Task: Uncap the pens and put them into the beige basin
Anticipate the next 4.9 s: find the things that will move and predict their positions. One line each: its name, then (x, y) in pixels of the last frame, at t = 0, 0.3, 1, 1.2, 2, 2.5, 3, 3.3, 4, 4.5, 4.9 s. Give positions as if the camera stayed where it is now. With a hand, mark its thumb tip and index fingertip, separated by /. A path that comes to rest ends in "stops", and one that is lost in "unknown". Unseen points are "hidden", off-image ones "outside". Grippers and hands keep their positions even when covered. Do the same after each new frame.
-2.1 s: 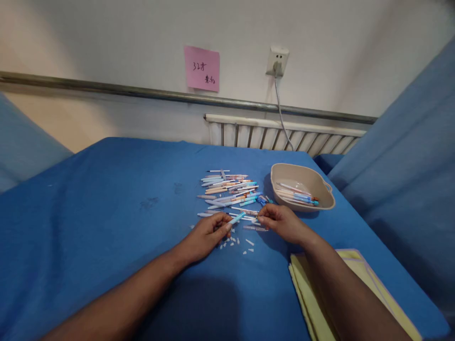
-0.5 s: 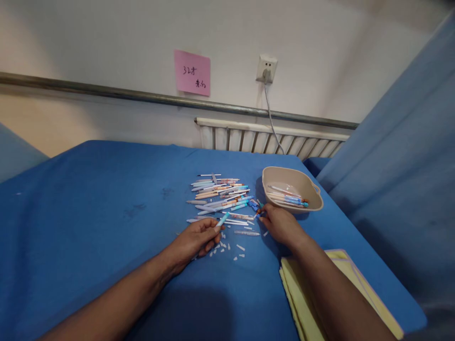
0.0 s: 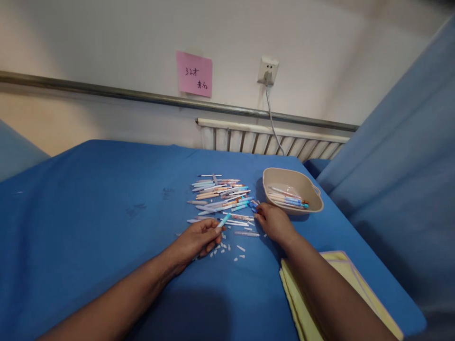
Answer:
pale pen with turquoise end: (221, 224) (222, 225) (224, 229) (225, 231) (226, 233) (229, 230) (227, 232) (227, 235) (228, 232) (222, 226) (223, 226)
left hand: (225, 226)/(222, 235) (226, 230)/(225, 232) (226, 235)/(229, 234) (226, 237)/(230, 238) (227, 240)/(230, 241) (228, 238)/(231, 238) (228, 239)/(232, 239) (227, 240)/(233, 239) (229, 238)/(232, 240) (227, 231)/(228, 234) (225, 230)/(230, 237)
right hand: (256, 215)/(256, 210) (253, 212)/(255, 212) (245, 220)/(242, 217) (243, 222)/(240, 219) (242, 227)/(235, 223) (245, 222)/(237, 217) (244, 222)/(242, 221) (241, 227)/(243, 229) (243, 217)/(245, 223) (229, 273)/(225, 269) (233, 257)/(231, 255)

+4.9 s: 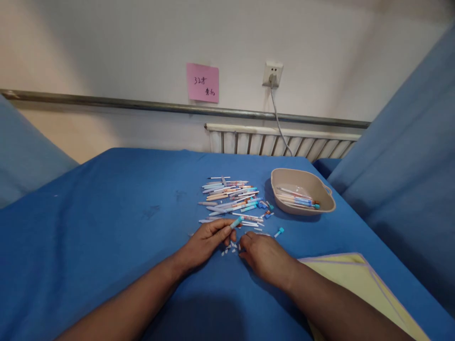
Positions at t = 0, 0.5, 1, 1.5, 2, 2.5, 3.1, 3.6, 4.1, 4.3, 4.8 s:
pale pen with turquoise end: (234, 224) (239, 230) (240, 233) (240, 233) (241, 233) (241, 233) (236, 226) stops
left hand: (235, 228)/(240, 235) (238, 232)/(238, 246) (239, 234)/(241, 248) (239, 236)/(241, 249) (239, 236)/(241, 248) (238, 234)/(241, 249) (237, 228)/(238, 237) (236, 228)/(235, 239) (235, 224)/(237, 230) (235, 225)/(235, 235) (236, 227)/(236, 235)
right hand: (244, 255)/(242, 253) (262, 216)/(260, 211) (257, 223)/(254, 216) (257, 223)/(255, 216) (256, 224)/(254, 218) (253, 227)/(250, 216) (259, 212)/(260, 215) (263, 221)/(262, 221) (274, 212)/(270, 206) (272, 210)/(271, 207) (273, 213)/(275, 212)

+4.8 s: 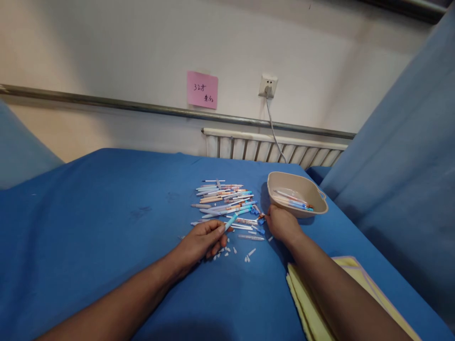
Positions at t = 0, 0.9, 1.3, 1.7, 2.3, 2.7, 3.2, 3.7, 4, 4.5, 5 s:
pale pen with turquoise end: (228, 224) (226, 230) (217, 239) (217, 238) (218, 237) (217, 238) (221, 239) (228, 239) (230, 238) stops
left hand: (230, 227)/(229, 237) (229, 228)/(232, 234) (224, 225)/(231, 230) (223, 226)/(230, 228) (223, 226)/(231, 227) (224, 225)/(230, 227) (228, 231)/(230, 233) (234, 235)/(237, 241) (234, 236)/(237, 239) (234, 236)/(236, 242) (234, 236)/(235, 246)
right hand: (267, 216)/(270, 216) (256, 216)/(253, 214) (256, 219)/(256, 222) (255, 222)/(255, 220) (257, 221)/(257, 223) (255, 220)/(251, 216) (251, 214)/(251, 210) (251, 219)/(249, 213) (251, 218)/(250, 212) (249, 223)/(249, 214) (244, 226)/(244, 221)

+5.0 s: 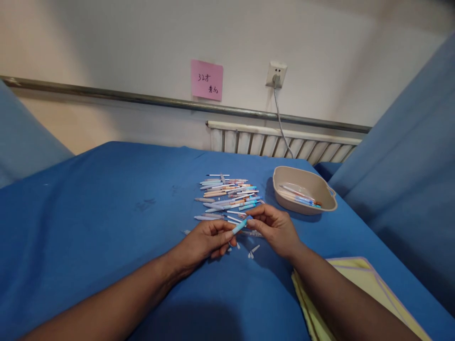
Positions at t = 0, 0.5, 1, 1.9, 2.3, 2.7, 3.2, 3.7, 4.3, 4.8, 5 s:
pale pen with turquoise end: (235, 231) (234, 230) (237, 232) (235, 227) (249, 205) (306, 172) (304, 182) (301, 188) hidden hidden hidden
left hand: (237, 232)/(238, 242) (235, 230)/(239, 238) (240, 236)/(239, 241) (238, 229)/(238, 234) (251, 210)/(250, 214) (305, 177)/(301, 178) (298, 182)/(300, 183) (297, 188)/(295, 184) (258, 183)/(258, 183) (205, 209)/(208, 205) (206, 217)/(210, 217)
right hand: (247, 222)/(247, 217) (256, 213)/(249, 209) (249, 218)/(254, 229) (267, 203)/(254, 211) (261, 196)/(252, 210) (250, 206)/(244, 212) (249, 209)/(242, 210) (248, 216)/(240, 212) (253, 208)/(249, 212) (261, 207)/(260, 211) (260, 209)/(259, 212)

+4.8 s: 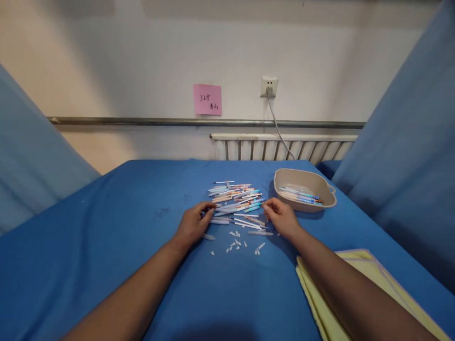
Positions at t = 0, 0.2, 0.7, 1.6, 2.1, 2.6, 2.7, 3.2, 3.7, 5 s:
left hand: (214, 212)/(217, 209) (215, 220)/(218, 220) (217, 226)/(220, 224) (219, 222)/(223, 222) (219, 220)/(221, 221) (223, 219)/(224, 221) (223, 219)/(224, 221) (221, 222)/(223, 221) (223, 221)/(224, 223) (221, 223)/(219, 230)
right hand: (263, 208)/(263, 211) (262, 209)/(263, 213) (255, 221)/(254, 224) (258, 230)/(253, 230) (250, 224)/(249, 225) (249, 222)/(247, 223) (249, 221)/(247, 223) (250, 221)/(248, 223) (249, 221)/(247, 223) (245, 222)/(242, 225)

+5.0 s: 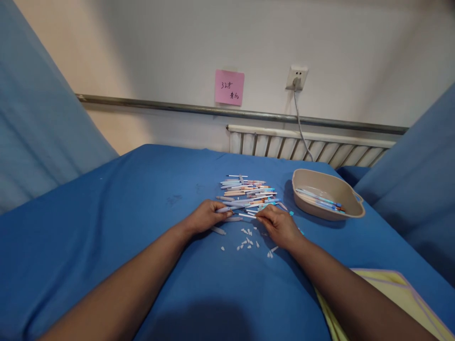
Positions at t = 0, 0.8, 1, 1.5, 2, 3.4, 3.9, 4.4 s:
left hand: (234, 215)/(230, 222) (236, 219)/(239, 206) (229, 205)/(235, 204) (232, 212)/(236, 212) (232, 217)/(235, 216) (236, 206)/(241, 208) stops

